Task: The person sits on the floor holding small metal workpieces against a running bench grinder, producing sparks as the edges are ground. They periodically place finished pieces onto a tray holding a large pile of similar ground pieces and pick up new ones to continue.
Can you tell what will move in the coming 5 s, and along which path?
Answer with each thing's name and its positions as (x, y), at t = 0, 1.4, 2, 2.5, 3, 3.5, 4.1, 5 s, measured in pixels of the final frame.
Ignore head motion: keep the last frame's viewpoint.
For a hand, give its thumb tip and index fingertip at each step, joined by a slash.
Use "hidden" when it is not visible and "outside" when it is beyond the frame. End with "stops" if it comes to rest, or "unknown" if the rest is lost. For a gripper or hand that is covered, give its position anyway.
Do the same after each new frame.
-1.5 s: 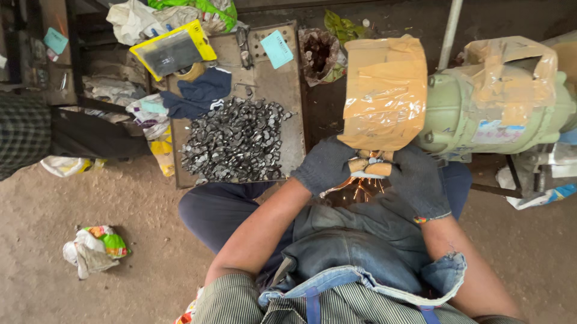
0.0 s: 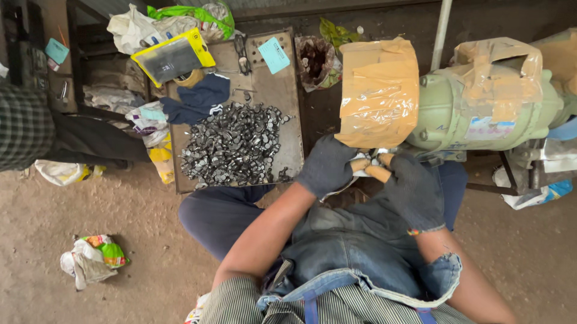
small metal workpiece: hidden (359, 194) (373, 161) (368, 194) hidden hidden hidden hidden
left hand: (366, 163)/(365, 149) (350, 195)/(355, 183) (364, 162)/(361, 151) (354, 200)/(356, 187) (312, 176)/(315, 167) (363, 170)/(356, 148) (362, 162)/(362, 151) (283, 166)/(283, 161)
right hand: (372, 172)/(381, 158) (366, 199)/(352, 202) (373, 171)/(377, 155) (366, 202)/(377, 187) (356, 205)/(362, 190) (373, 178)/(382, 163) (380, 162)/(383, 154) (350, 206)/(357, 192)

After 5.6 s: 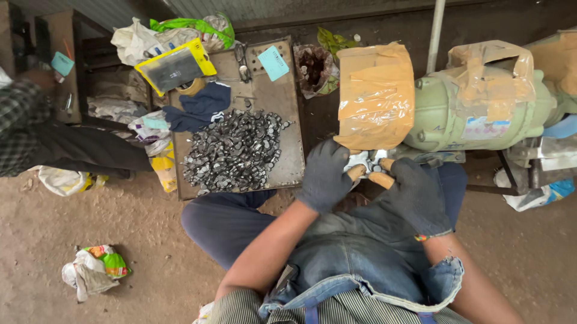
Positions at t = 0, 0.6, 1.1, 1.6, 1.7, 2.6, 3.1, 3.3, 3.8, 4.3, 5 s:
small metal workpiece: hidden hidden hidden hidden (319, 177) (372, 163) (369, 194) hidden hidden hidden hidden
small metal workpiece: hidden hidden hidden hidden hidden hidden hidden hidden (364, 198) (374, 162) (366, 198)
left hand: (359, 170)/(352, 149) (361, 163)/(357, 154) (295, 172)/(295, 157) (292, 167)/(293, 149) (321, 183)/(321, 165) (363, 165)/(362, 154) (350, 201)/(357, 188) (301, 179)/(302, 167) (352, 193)/(355, 180) (365, 165)/(368, 148) (349, 202)/(356, 189)
right hand: (372, 177)/(380, 162) (375, 166)/(376, 152) (355, 207)/(360, 194) (354, 211)/(358, 198) (349, 217)/(352, 186) (375, 172)/(376, 158) (368, 204)/(379, 192) (356, 207)/(361, 193) (360, 211)/(355, 192) (370, 172)/(378, 158) (368, 206)/(375, 191)

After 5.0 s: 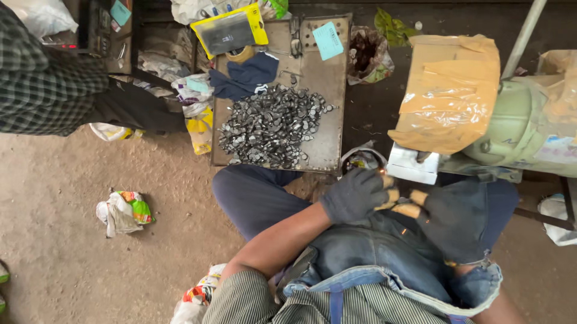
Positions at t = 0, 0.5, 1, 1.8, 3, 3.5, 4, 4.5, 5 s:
small metal workpiece: hidden hidden (421, 171) (411, 187) hidden hidden hidden hidden hidden
small metal workpiece: hidden hidden hidden hidden (416, 177) (417, 165) hidden hidden hidden
left hand: (384, 201)/(394, 189) (327, 156)/(333, 142) (403, 172)/(395, 151) (393, 194)/(398, 181) (395, 172)/(391, 154) (404, 166)/(407, 155) (363, 185)/(365, 183) (325, 136)/(325, 119) (317, 136)/(320, 126)
right hand: (404, 209)/(415, 195) (388, 210)/(397, 195) (419, 180)/(429, 167) (409, 202)/(418, 190) (412, 188)/(423, 171) (423, 170)/(424, 155) (389, 208)/(398, 194) (395, 209)/(406, 201) (387, 211)/(396, 201)

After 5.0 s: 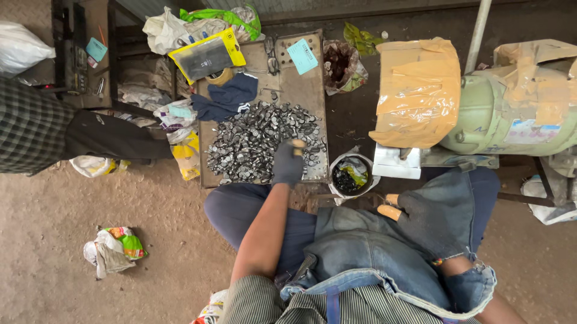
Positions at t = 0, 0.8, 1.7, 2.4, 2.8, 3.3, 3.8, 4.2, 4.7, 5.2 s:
small metal workpiece: hidden (373, 203) (400, 163) hidden hidden hidden hidden hidden hidden hidden
small metal workpiece: hidden hidden hidden hidden (400, 183) (410, 169) (404, 169) (402, 162) (382, 198) hidden
left hand: (303, 147)/(305, 136) (365, 199)/(374, 187) (383, 167)/(384, 156) (356, 196)/(348, 173) (408, 254)/(406, 176) (389, 180)/(386, 157) (395, 169)/(392, 147) (391, 166)/(390, 155) (370, 201)/(374, 188) (317, 155)/(320, 146)
right hand: (380, 210)/(387, 200) (382, 224)/(381, 204) (406, 175)/(404, 157) (379, 210)/(377, 192) (385, 215)/(387, 193) (417, 176)/(408, 171) (403, 178)/(410, 165) (406, 167)/(407, 152) (384, 210)/(391, 195) (383, 203)/(388, 191)

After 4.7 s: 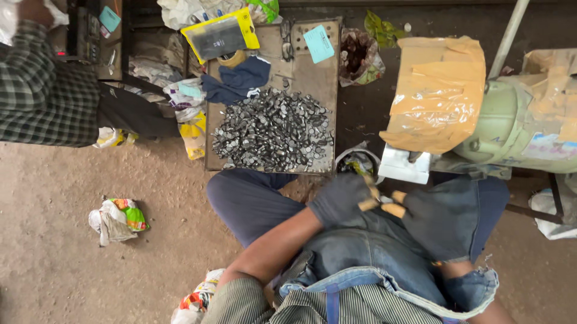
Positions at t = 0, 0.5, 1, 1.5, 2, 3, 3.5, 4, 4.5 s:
small metal workpiece: hidden hidden (389, 200) (413, 165) (406, 179) hidden hidden hidden hidden
small metal workpiece: hidden hidden hidden hidden hidden (414, 171) (406, 162) hidden hidden
left hand: (373, 201)/(378, 188) (324, 148)/(328, 140) (380, 195)/(385, 173) (404, 166)/(408, 150) (392, 187)/(397, 173) (396, 171)/(387, 154) (395, 162)/(397, 151) (335, 172)/(332, 156) (392, 195)/(397, 185)
right hand: (386, 212)/(395, 197) (386, 204)/(393, 192) (387, 214)/(389, 190) (411, 176)/(416, 160) (406, 194)/(414, 183) (409, 179)/(421, 165) (409, 169)/(417, 154) (384, 207)/(390, 195) (404, 203)/(401, 190)

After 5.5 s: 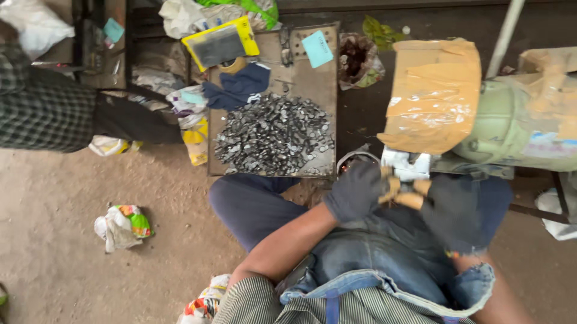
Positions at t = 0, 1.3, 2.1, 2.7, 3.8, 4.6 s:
left hand: (390, 195)/(397, 182) (401, 167)/(406, 144) (400, 166)/(400, 156) (321, 158)/(322, 151) (397, 167)/(398, 154) (328, 155)/(336, 143)
right hand: (405, 202)/(413, 189) (407, 184)/(420, 165) (414, 168)/(417, 156) (384, 212)/(391, 199) (416, 170)/(414, 154) (383, 209)/(391, 195)

